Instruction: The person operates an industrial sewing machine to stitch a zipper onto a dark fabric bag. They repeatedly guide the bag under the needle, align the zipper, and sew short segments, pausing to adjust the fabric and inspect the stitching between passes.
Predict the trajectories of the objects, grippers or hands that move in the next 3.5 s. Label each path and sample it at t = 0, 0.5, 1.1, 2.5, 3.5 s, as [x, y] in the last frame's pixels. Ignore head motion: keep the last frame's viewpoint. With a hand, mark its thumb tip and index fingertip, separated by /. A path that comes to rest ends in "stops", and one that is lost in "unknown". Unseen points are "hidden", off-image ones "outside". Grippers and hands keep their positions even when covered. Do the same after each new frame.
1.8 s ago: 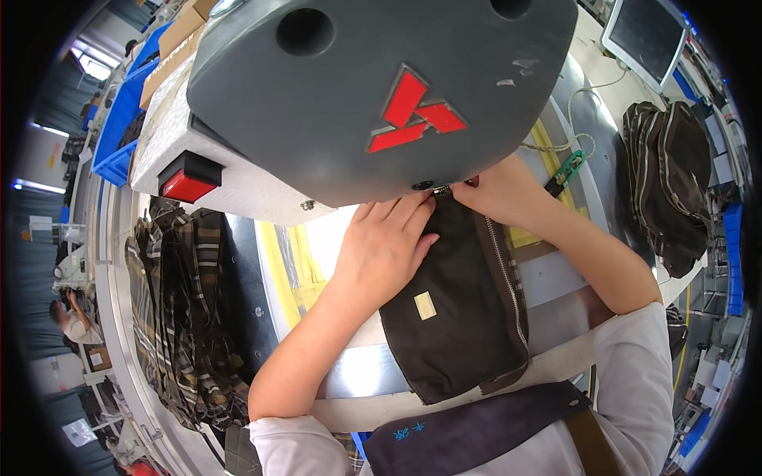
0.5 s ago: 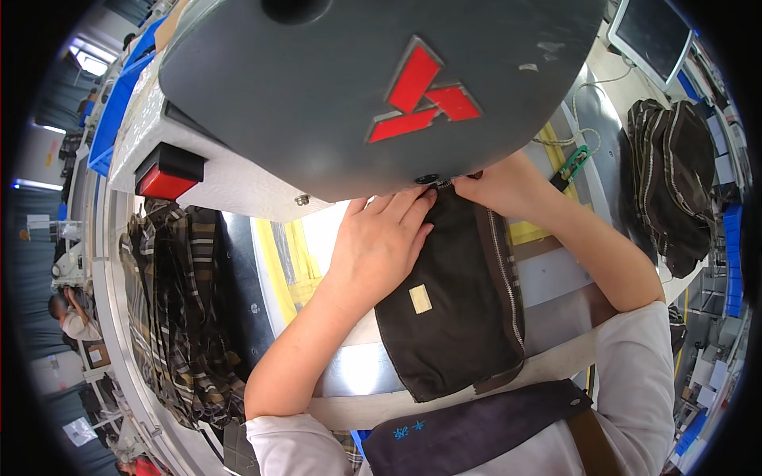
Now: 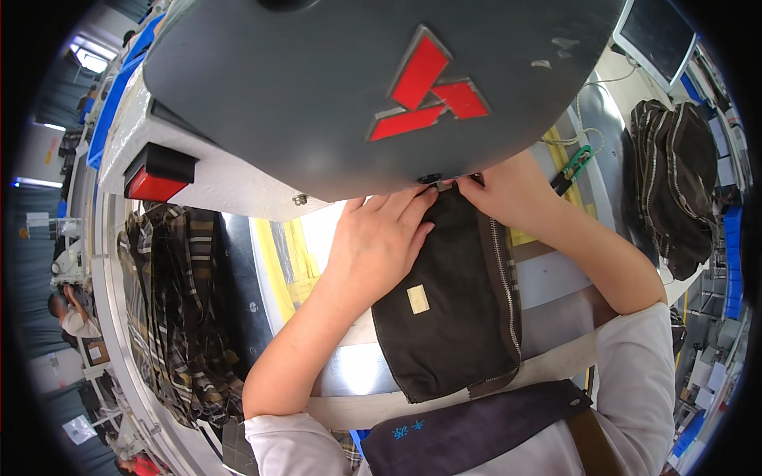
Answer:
left hand: [421, 227]/[431, 197] [418, 222]/[430, 193] [420, 226]/[429, 193] [413, 213]/[416, 183] [425, 226]/[428, 194]
right hand: [464, 177]/[457, 174] [458, 185]/[452, 183] [472, 210]/[451, 185] [468, 194]/[447, 172] [477, 210]/[453, 185]

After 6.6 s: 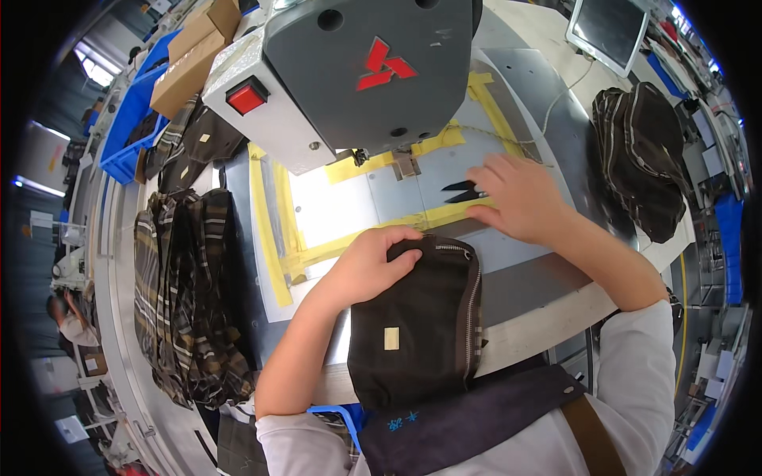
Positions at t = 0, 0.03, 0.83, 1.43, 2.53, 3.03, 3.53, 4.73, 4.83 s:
dark fabric zipper bag: [417, 321] [416, 321] [441, 295] [443, 315] [414, 263] [447, 286] [453, 284] [448, 291] [448, 291]
green-handled thread snips: [474, 189] [467, 195] [512, 137] stops
left hand: [416, 255]/[414, 241] [416, 255]/[413, 241] [405, 226]/[402, 218] [428, 276]/[428, 270] [366, 235]/[358, 216] [409, 211]/[402, 203] [411, 229]/[419, 215] [421, 226]/[417, 219] [420, 224]/[416, 219]
right hand: [478, 197]/[481, 178] [468, 205]/[470, 184] [455, 205]/[451, 179] [465, 251]/[456, 244] [456, 194]/[452, 193] [437, 200]/[428, 189] [445, 206]/[441, 195] [436, 212]/[435, 205] [435, 212]/[434, 204]

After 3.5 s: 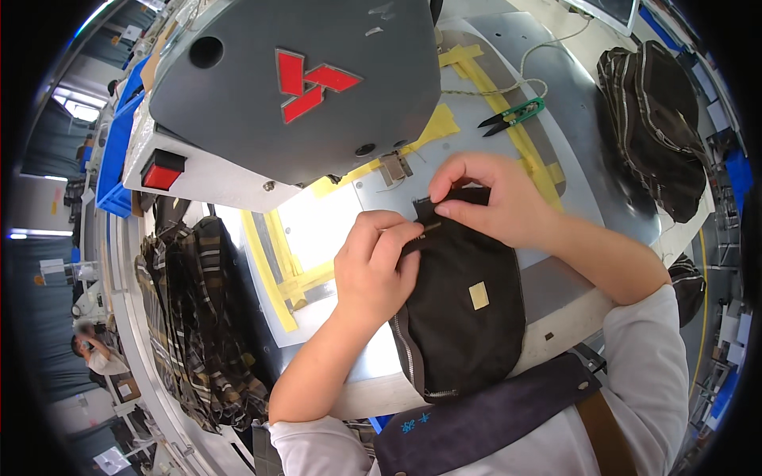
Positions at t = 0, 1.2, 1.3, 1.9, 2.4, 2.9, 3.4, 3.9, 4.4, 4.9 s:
dark fabric zipper bag: [460, 297] [455, 306] [455, 306] [449, 310] [449, 310] [453, 306] [456, 305] [456, 310] [448, 308] [449, 310]
left hand: [408, 239]/[414, 226] [418, 236]/[413, 228] [417, 234]/[412, 229] [404, 228]/[402, 227] [401, 227]/[399, 229] [417, 245]/[409, 225] [411, 230]/[406, 212] [417, 246]/[428, 236] [404, 240]/[399, 233] [407, 246]/[405, 240]
right hand: [443, 210]/[437, 198] [433, 219]/[431, 210] [432, 219]/[430, 210] [445, 230]/[437, 224] [450, 238]/[439, 241] [444, 228]/[434, 218] [435, 221]/[435, 219] [442, 223]/[445, 214] [442, 238]/[431, 233] [437, 241]/[438, 236]

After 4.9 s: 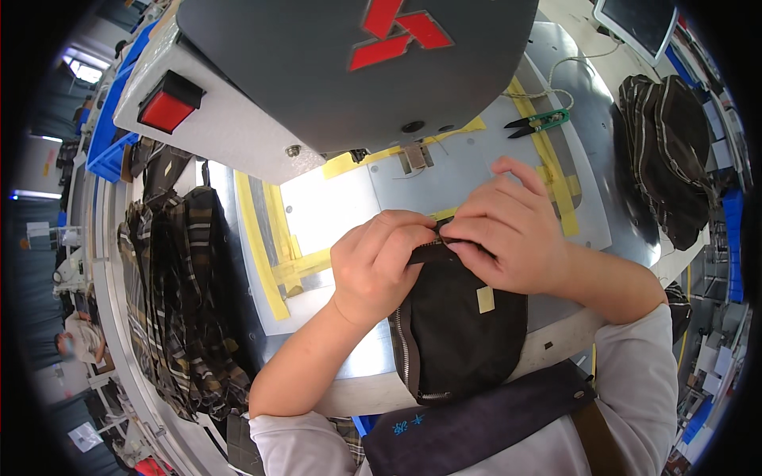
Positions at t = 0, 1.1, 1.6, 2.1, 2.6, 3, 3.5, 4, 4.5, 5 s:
left hand: [419, 241]/[423, 234] [431, 241]/[425, 239] [430, 239]/[432, 228] [432, 241]/[438, 230] [426, 242]/[425, 233] [438, 235]/[428, 231] [429, 228]/[424, 220] [433, 227]/[426, 218] [436, 240]/[433, 233] [435, 246]/[442, 235]
right hand: [456, 239]/[459, 233] [455, 247]/[463, 242] [448, 246]/[456, 240] [451, 251]/[458, 247] [454, 250]/[453, 231] [457, 231]/[461, 213] [457, 226]/[463, 215] [456, 218]/[463, 207] [460, 251]/[457, 244] [462, 262]/[458, 258]

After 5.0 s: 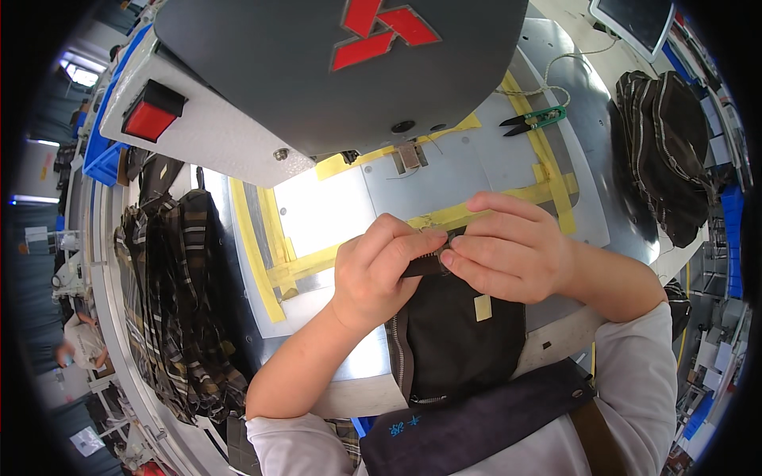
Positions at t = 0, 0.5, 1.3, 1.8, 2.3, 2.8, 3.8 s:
dark fabric zipper bag: [458, 317] [457, 317] [457, 315] [454, 313] [454, 278] [454, 265] [459, 270]
left hand: [431, 247]/[437, 236] [423, 251]/[429, 236] [435, 247]/[419, 244] [429, 229]/[419, 233] [394, 169]/[384, 169] [389, 155]/[380, 152] [378, 192]/[400, 172]
right hand: [457, 262]/[454, 259] [454, 251]/[455, 245] [445, 224]/[448, 218] [441, 215]/[447, 210] [426, 162]/[436, 156] [418, 146]/[426, 142] [423, 149]/[429, 151]

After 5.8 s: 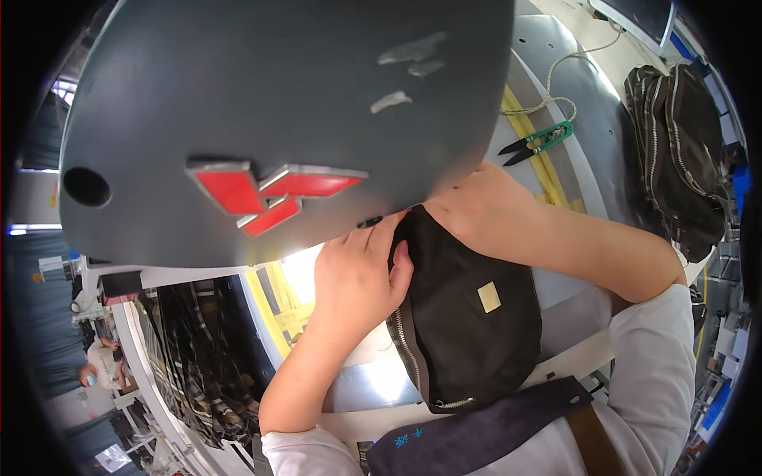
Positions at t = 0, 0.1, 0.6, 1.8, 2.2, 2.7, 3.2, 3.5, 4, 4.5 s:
left hand: [398, 254]/[402, 211] [399, 255]/[403, 213] [403, 252]/[403, 212] [397, 247]/[402, 211] [397, 242]/[399, 207] [397, 234]/[399, 198] [400, 244]/[401, 212] [401, 246]/[403, 214] [402, 244]/[408, 211] [395, 235]/[405, 205]
right hand: [449, 217]/[439, 202] [448, 219]/[440, 205] [447, 218]/[442, 204] [449, 207]/[444, 195] [447, 202]/[440, 190] [445, 196]/[438, 186] [451, 212]/[437, 193] [452, 215]/[442, 197] [453, 212]/[447, 198] [450, 198]/[442, 186]

